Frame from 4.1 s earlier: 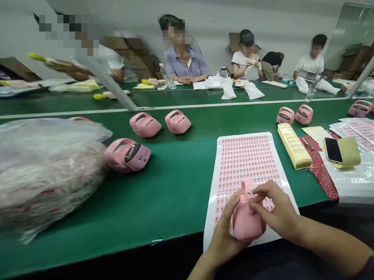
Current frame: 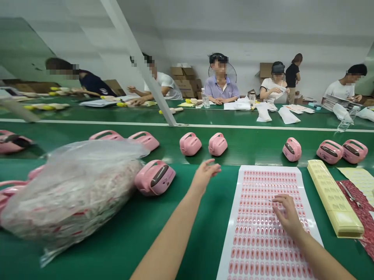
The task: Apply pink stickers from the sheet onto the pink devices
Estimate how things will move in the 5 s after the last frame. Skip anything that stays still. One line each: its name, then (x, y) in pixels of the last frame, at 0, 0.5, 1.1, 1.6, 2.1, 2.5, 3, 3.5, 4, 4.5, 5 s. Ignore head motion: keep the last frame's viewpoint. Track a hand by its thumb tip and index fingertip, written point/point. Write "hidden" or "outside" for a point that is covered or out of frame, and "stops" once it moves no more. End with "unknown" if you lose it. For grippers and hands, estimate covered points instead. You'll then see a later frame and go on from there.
pink device with handle: (217, 145) (223, 144) (261, 179) outside (261, 268) (276, 268) (277, 260) (275, 258) (265, 242) (253, 242) (258, 251)
left hand: (220, 164)/(216, 160) (221, 139)/(222, 142) (270, 203)/(268, 200) unknown
right hand: (273, 205)/(271, 202) (273, 199)/(273, 202) (286, 192)/(287, 193) (304, 278)/(299, 265) (323, 230)/(321, 230) (299, 260)/(300, 258) (283, 252)/(292, 260) (282, 247)/(289, 256) outside/(300, 262) outside (306, 275)/(308, 248)

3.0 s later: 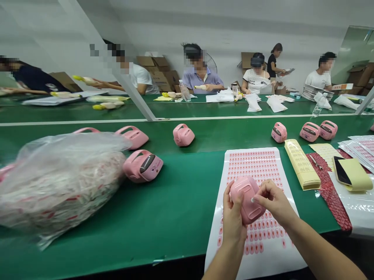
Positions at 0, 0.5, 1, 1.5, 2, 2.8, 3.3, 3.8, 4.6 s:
pink device with handle: (247, 200) (246, 199) (241, 195) (235, 202) (238, 205) (247, 204) (246, 204) (247, 205) (248, 210)
left hand: (239, 189)/(233, 182) (238, 189)/(232, 182) (224, 188)/(233, 181) (215, 203)/(233, 189) (219, 206)/(235, 190) (232, 204)/(251, 190) (232, 204)/(254, 188) (235, 203)/(250, 190) (237, 207)/(250, 196)
right hand: (252, 196)/(260, 201) (253, 195)/(258, 201) (267, 210)/(263, 198) (266, 245)/(261, 235) (270, 210)/(274, 197) (262, 202)/(256, 194) (258, 208)/(252, 198) (254, 208)/(269, 177) (278, 211)/(281, 193)

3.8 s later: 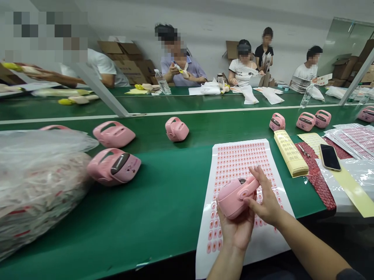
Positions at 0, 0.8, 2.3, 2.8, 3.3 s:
pink device with handle: (236, 198) (238, 202) (246, 233) (248, 230) (251, 229)
left hand: (224, 197)/(239, 183) (226, 201)/(240, 189) (247, 243)/(234, 213) (250, 243)/(236, 213) (253, 243)/(241, 216)
right hand: (244, 200)/(258, 167) (268, 200)/(271, 182) (250, 218)/(246, 198) (255, 218)/(248, 204) (250, 226)/(251, 189)

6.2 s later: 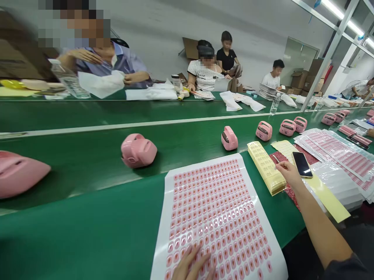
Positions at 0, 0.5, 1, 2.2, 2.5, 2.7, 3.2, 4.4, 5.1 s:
pink device with handle: (138, 151) (138, 151) (145, 151) (215, 247) (213, 249) (213, 246) (213, 242) (171, 269) outside
right hand: (275, 165)/(276, 169) (221, 197)/(224, 199) (221, 197)/(226, 176) (223, 209)/(230, 180) (241, 195)/(240, 185) (231, 225)/(236, 226) (222, 231)/(227, 233) outside (222, 265)/(223, 248)

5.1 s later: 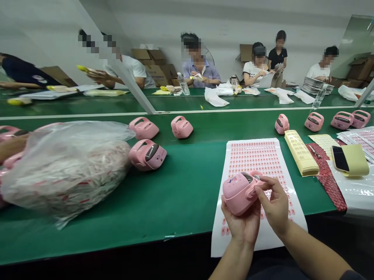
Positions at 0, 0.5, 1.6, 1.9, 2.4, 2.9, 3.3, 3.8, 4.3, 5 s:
pink device with handle: (241, 192) (244, 193) (240, 196) (235, 197) (218, 196) (246, 203) (258, 214) (257, 217) (256, 218) (257, 227)
left hand: (228, 193)/(242, 177) (231, 193)/(245, 179) (229, 196)/(239, 181) (223, 199)/(234, 184) (201, 204)/(210, 188) (249, 227)/(232, 187) (256, 239)/(246, 197) (256, 243)/(245, 199) (256, 244)/(245, 201) (258, 258)/(246, 210)
right hand: (257, 188)/(259, 180) (260, 189)/(258, 186) (252, 193)/(258, 170) (248, 194)/(252, 171) (253, 228)/(247, 215) (267, 190)/(269, 175) (261, 200)/(256, 184) (264, 203)/(260, 191) (263, 214)/(259, 198) (251, 204)/(250, 185)

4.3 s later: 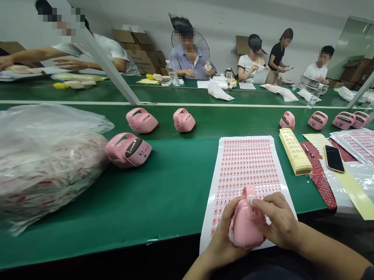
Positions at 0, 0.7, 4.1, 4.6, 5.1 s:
pink device with handle: (248, 221) (249, 229) (263, 120) stops
pink device with handle: (184, 121) (184, 121) (184, 121) (184, 121) (198, 116)
left hand: (247, 245)/(237, 202) (249, 260)/(237, 212) unknown
right hand: (256, 216)/(252, 201) (243, 205)/(243, 185) (294, 154)/(295, 156) (264, 152)/(265, 153) (251, 162)/(251, 162)

